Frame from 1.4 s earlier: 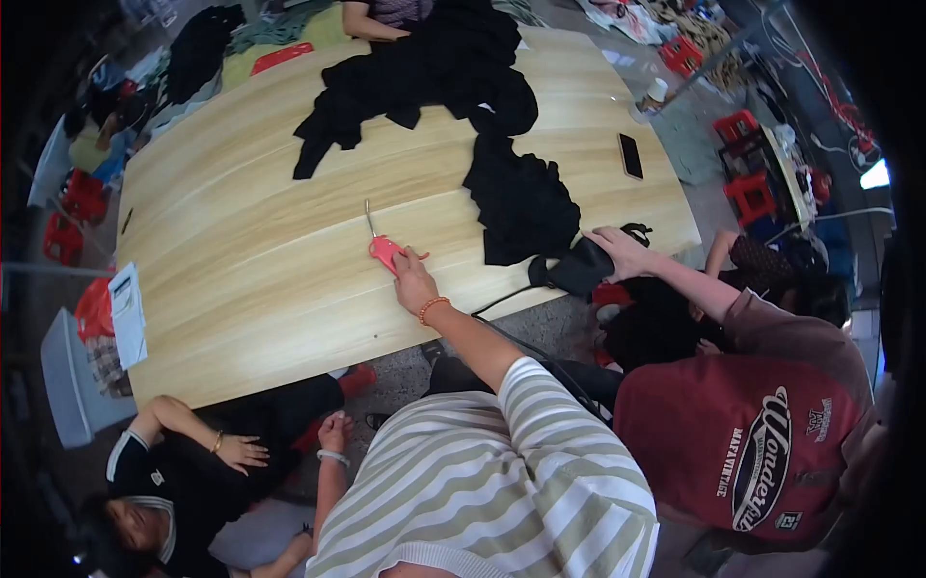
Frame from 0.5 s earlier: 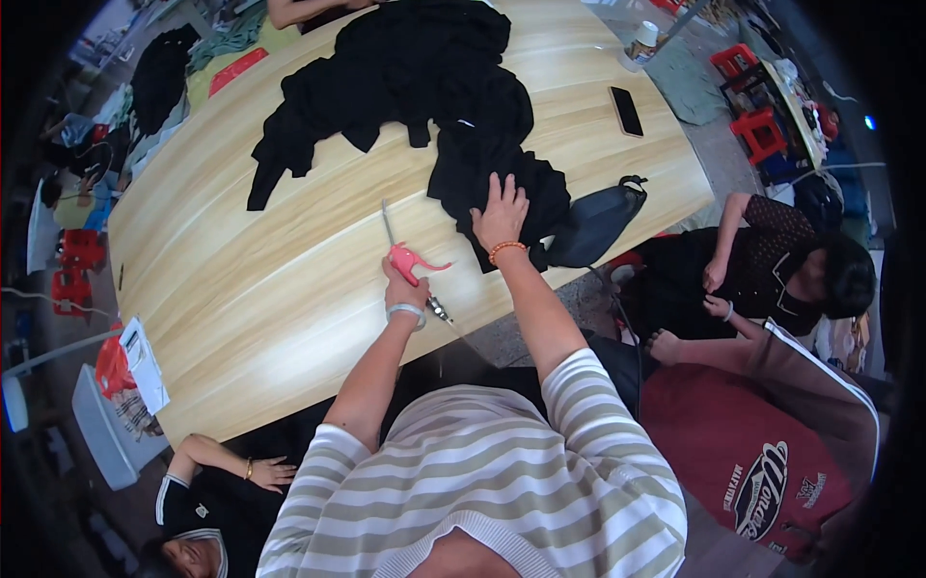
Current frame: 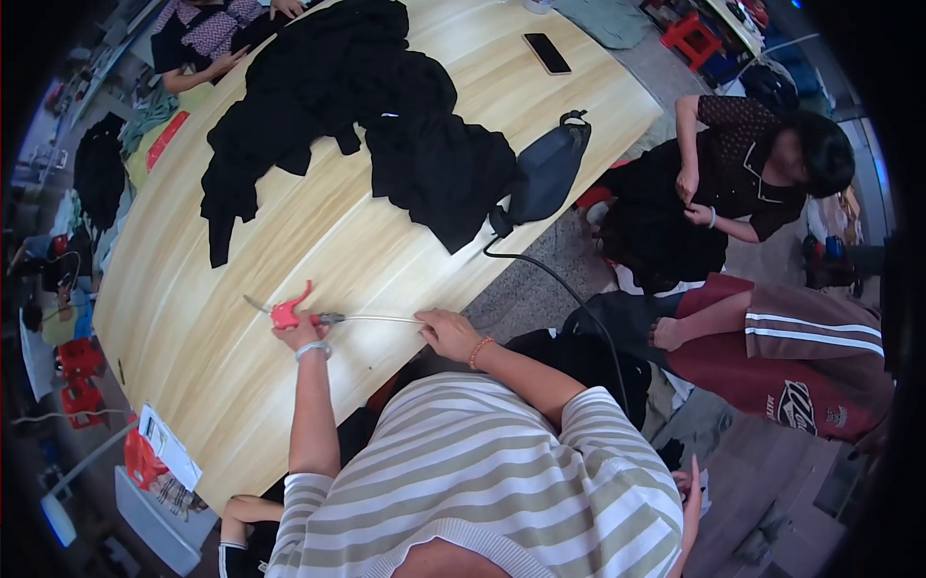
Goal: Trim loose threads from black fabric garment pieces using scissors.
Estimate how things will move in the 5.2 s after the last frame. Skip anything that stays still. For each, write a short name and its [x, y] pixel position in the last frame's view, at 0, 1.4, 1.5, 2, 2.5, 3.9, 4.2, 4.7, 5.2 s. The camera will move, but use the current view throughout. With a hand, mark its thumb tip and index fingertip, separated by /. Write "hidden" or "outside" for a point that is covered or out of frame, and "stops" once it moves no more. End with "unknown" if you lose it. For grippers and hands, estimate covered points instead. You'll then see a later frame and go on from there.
red air blow gun: [287, 314] [275, 322] [274, 326] [278, 347] [283, 353] [323, 331] stops
black buttoned garment: [446, 176] [428, 193] [401, 204] [361, 256] [355, 265] [317, 246] [259, 215] [338, 237] [329, 251]
left hand: [305, 311]/[274, 322] [329, 332]/[299, 319] [330, 334]/[299, 321] [336, 346]/[301, 337] [354, 342]/[327, 338] [274, 262]/[264, 255] [232, 223]/[221, 204] [293, 338]/[281, 336] [295, 279]/[268, 289]
right hand: [422, 334]/[419, 316] [397, 190]/[388, 156] [379, 207]/[361, 177] [348, 258]/[326, 249] [352, 243]/[335, 238] [372, 217]/[371, 186] [302, 206]/[299, 200] [429, 177]/[425, 168] [328, 210]/[316, 164]

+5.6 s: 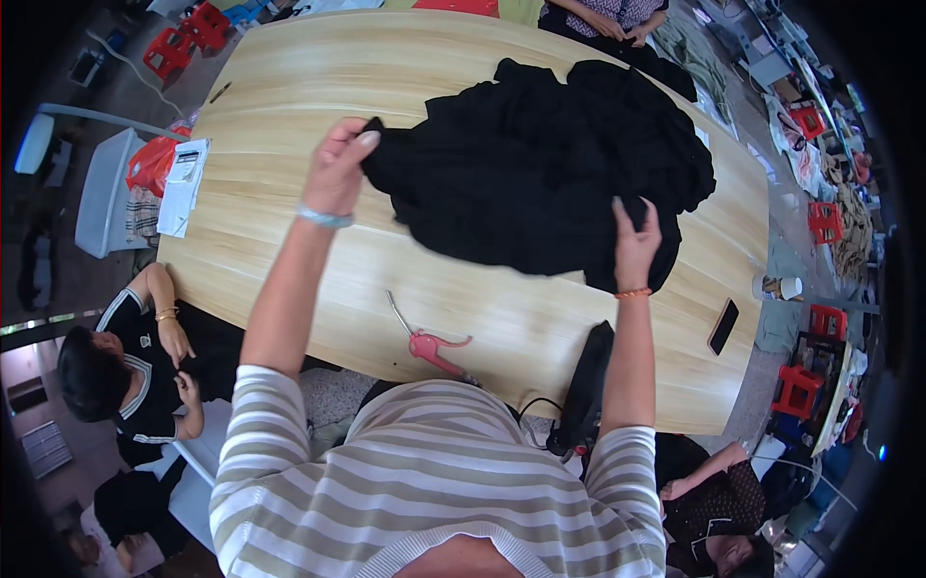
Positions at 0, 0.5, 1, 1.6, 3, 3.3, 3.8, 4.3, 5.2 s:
black buttoned garment: [499, 188] [482, 258] [472, 264] [485, 264] [511, 284] [510, 281] [509, 278] [522, 273] [549, 266]
left hand: [373, 136]/[369, 128] [403, 299]/[397, 286] [402, 277]/[400, 266] [425, 218]/[426, 212] [447, 234]/[450, 227] [458, 231]/[472, 213] [474, 268]/[477, 261] [476, 257]/[477, 253] [462, 275]/[472, 258]
right hand: [615, 202]/[624, 196] [599, 258]/[605, 263] [493, 280]/[492, 262] [515, 271]/[519, 263] [470, 241]/[471, 243] [478, 236]/[481, 243] [499, 225]/[501, 230] [493, 248]/[492, 243] [488, 281]/[487, 267]

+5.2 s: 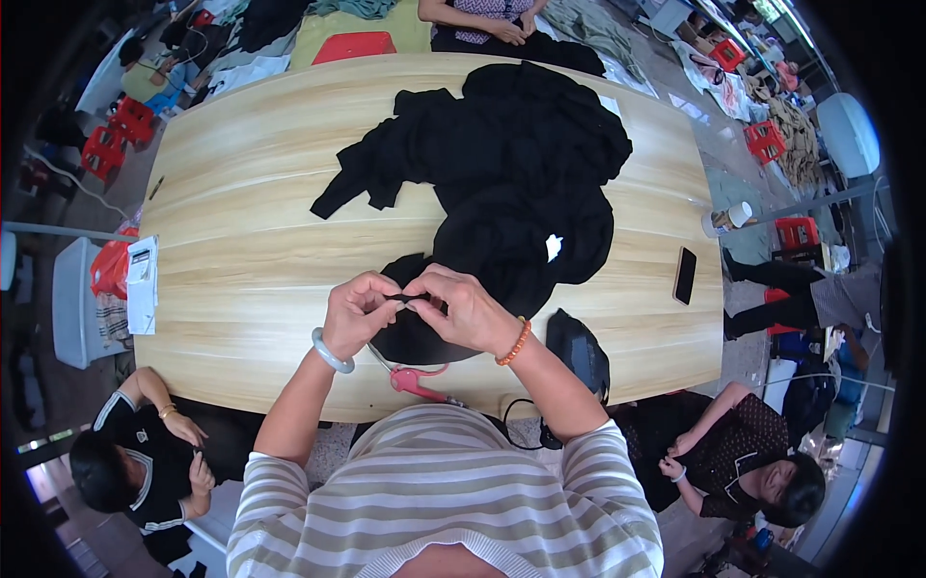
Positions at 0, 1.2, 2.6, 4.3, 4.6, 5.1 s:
black buttoned garment: [470, 275] [491, 264] [450, 298] [468, 281] [460, 278] [459, 287]
left hand: [396, 306]/[399, 289] [407, 302]/[406, 296] [425, 280]/[430, 269] [436, 304]/[436, 301] [431, 303]/[429, 300] [424, 306]/[422, 297]
right hand: [416, 306]/[411, 293] [429, 303]/[432, 296] [440, 268]/[444, 273] [454, 292]/[454, 288] [448, 297]/[448, 294] [446, 310]/[446, 299]

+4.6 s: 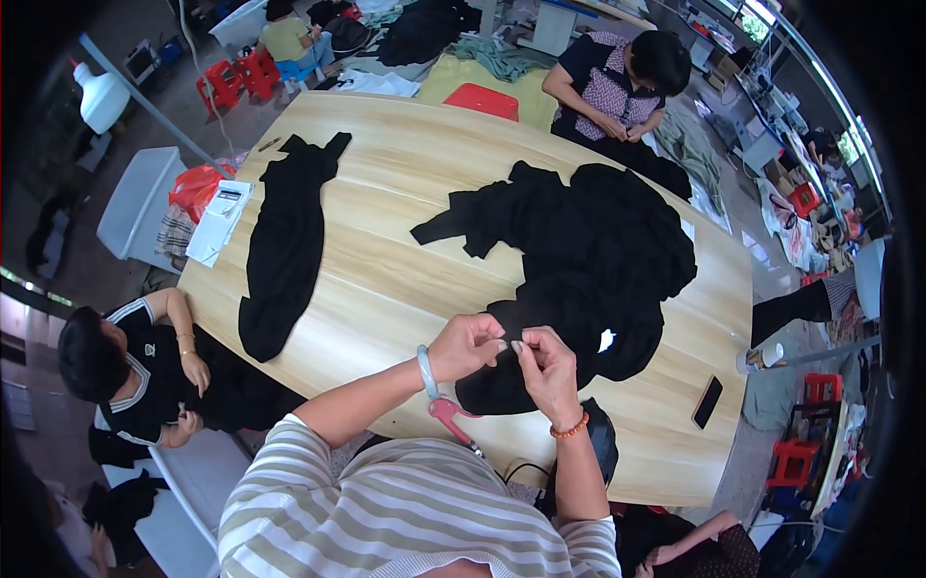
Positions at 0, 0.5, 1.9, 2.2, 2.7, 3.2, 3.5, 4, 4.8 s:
left hand: [502, 345]/[501, 342] [496, 346]/[497, 337] [486, 347]/[487, 338] [479, 343]/[482, 336] [482, 334]/[482, 338] [496, 318]/[496, 323] [496, 319]/[496, 325] [512, 386]/[502, 349] [500, 354]/[504, 351]
right hand: [520, 344]/[521, 342] [516, 354]/[520, 344] [520, 356]/[530, 352] [541, 339]/[554, 340] [497, 349]/[494, 344] [504, 339]/[505, 320] [512, 335]/[512, 328] [520, 320]/[517, 323] [514, 348]/[515, 343]

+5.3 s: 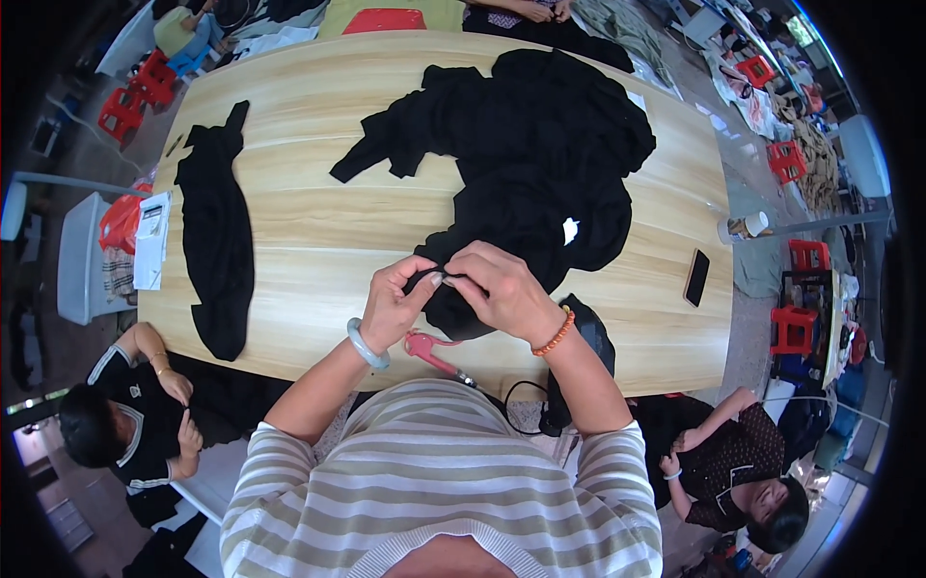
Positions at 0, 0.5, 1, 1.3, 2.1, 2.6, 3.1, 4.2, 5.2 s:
black buttoned garment: [492, 246] [491, 244] [488, 243] [494, 237] [382, 269] [307, 470] hidden hidden hidden
black buttoned garment: hidden hidden hidden hidden hidden [441, 126] [458, 127] [372, 244] [411, 224]
left hand: [436, 279]/[437, 276] [428, 272]/[430, 260] [430, 272]/[430, 263] [435, 276]/[434, 268] [264, 274]/[295, 258] [327, 499]/[327, 500] [328, 397]/[331, 392] [258, 246]/[247, 226] [355, 290]/[348, 286]
right hand: [457, 281]/[455, 270] [450, 276]/[449, 263] [453, 274]/[452, 263] [456, 277]/[456, 268] [428, 345]/[421, 339] [447, 264]/[450, 242] [486, 172]/[500, 169] [486, 187]/[486, 192] [429, 217]/[431, 207]

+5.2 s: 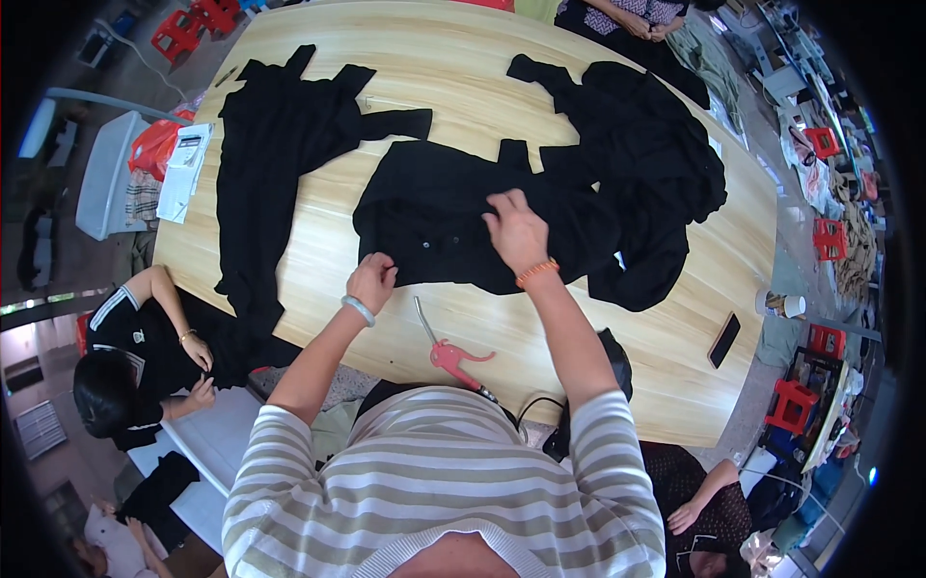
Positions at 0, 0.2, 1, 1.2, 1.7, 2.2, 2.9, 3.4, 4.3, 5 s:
black buttoned garment: [470, 220] [478, 222] [495, 226] [498, 227] [498, 230] [509, 235] [499, 232] [493, 227] [481, 236] [499, 242]
left hand: [394, 271]/[388, 265] [435, 245]/[435, 229] [467, 241]/[475, 227] [479, 267]/[483, 248] [485, 268]/[485, 268] [486, 262]/[487, 263] [492, 265]/[491, 267] [475, 268]/[484, 257] [480, 278]/[479, 273] [447, 267]/[457, 261]
right hand: [491, 218]/[496, 208] [479, 216]/[479, 206] [487, 236]/[490, 239] [500, 232]/[498, 235] [504, 237]/[510, 233] [504, 258]/[501, 253] [510, 267]/[508, 257] [500, 278]/[501, 266] [501, 280]/[501, 271] [514, 270]/[523, 268]

